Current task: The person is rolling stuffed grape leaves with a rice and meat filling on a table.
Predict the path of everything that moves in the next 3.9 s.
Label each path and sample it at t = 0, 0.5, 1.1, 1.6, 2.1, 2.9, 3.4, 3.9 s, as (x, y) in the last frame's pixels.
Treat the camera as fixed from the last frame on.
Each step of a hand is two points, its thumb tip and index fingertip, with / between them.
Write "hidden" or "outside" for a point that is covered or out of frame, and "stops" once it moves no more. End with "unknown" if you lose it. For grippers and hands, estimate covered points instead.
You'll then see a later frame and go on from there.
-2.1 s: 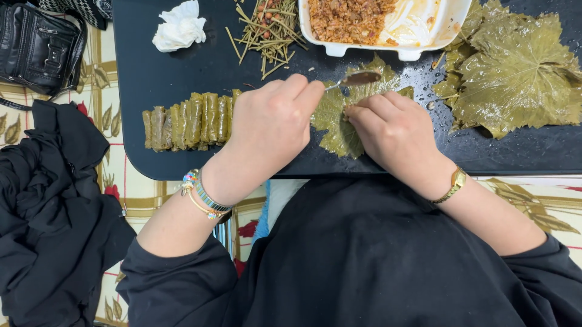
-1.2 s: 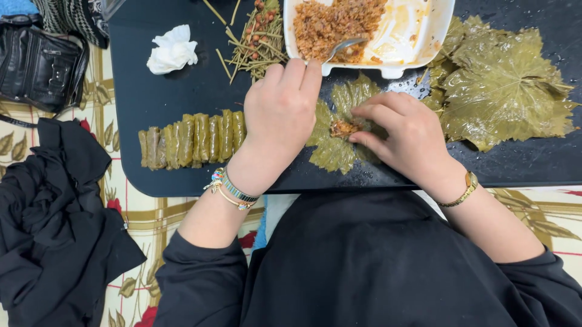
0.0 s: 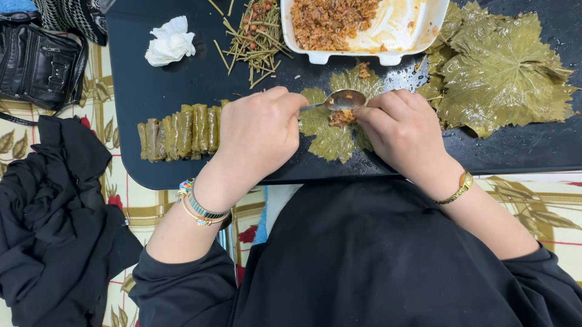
metal spoon: (326, 103) (335, 85) (331, 110) (332, 124) (325, 125) (306, 81) (319, 54) (319, 54)
left hand: (291, 111)/(303, 108) (309, 121)/(318, 93) (299, 140)/(313, 113) (304, 147)/(317, 126) (290, 149)/(303, 132) (278, 117)/(284, 97) (339, 123)/(340, 103) (344, 134)/(347, 111)
right hand: (359, 119)/(359, 113) (385, 99)/(380, 95) (390, 97)/(385, 93) (384, 117)/(383, 108) (366, 132)/(365, 113) (369, 85)/(375, 77) (362, 129)/(361, 110) (356, 131)/(360, 120)

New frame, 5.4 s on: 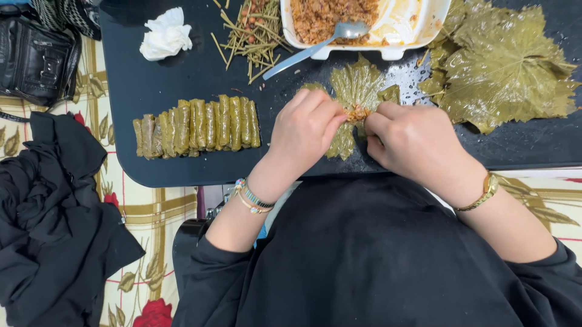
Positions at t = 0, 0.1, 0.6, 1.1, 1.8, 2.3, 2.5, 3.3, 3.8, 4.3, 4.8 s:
single grape leaf: (355, 107) (353, 108) (348, 98) (350, 92) (356, 88) (358, 87) (356, 90) (351, 91) (358, 90) (353, 91) (346, 88)
left hand: (343, 118)/(337, 114) (337, 123)/(337, 115) (335, 137)/(339, 122) (344, 126)/(350, 109) (348, 104)/(346, 101) (343, 99)/(347, 74) (334, 99)/(340, 87) (347, 117)/(349, 105) (347, 122)/(350, 90) (351, 127)/(362, 104) (354, 126)/(363, 107)
right hand: (371, 137)/(380, 132) (371, 134)/(380, 131) (371, 125)/(371, 118) (363, 123)/(362, 118) (387, 78)/(387, 72) (356, 117)/(358, 106) (357, 118)/(358, 108) (357, 118)/(358, 111) (361, 121)/(357, 108) (386, 115)/(386, 108) (375, 111)/(375, 108)

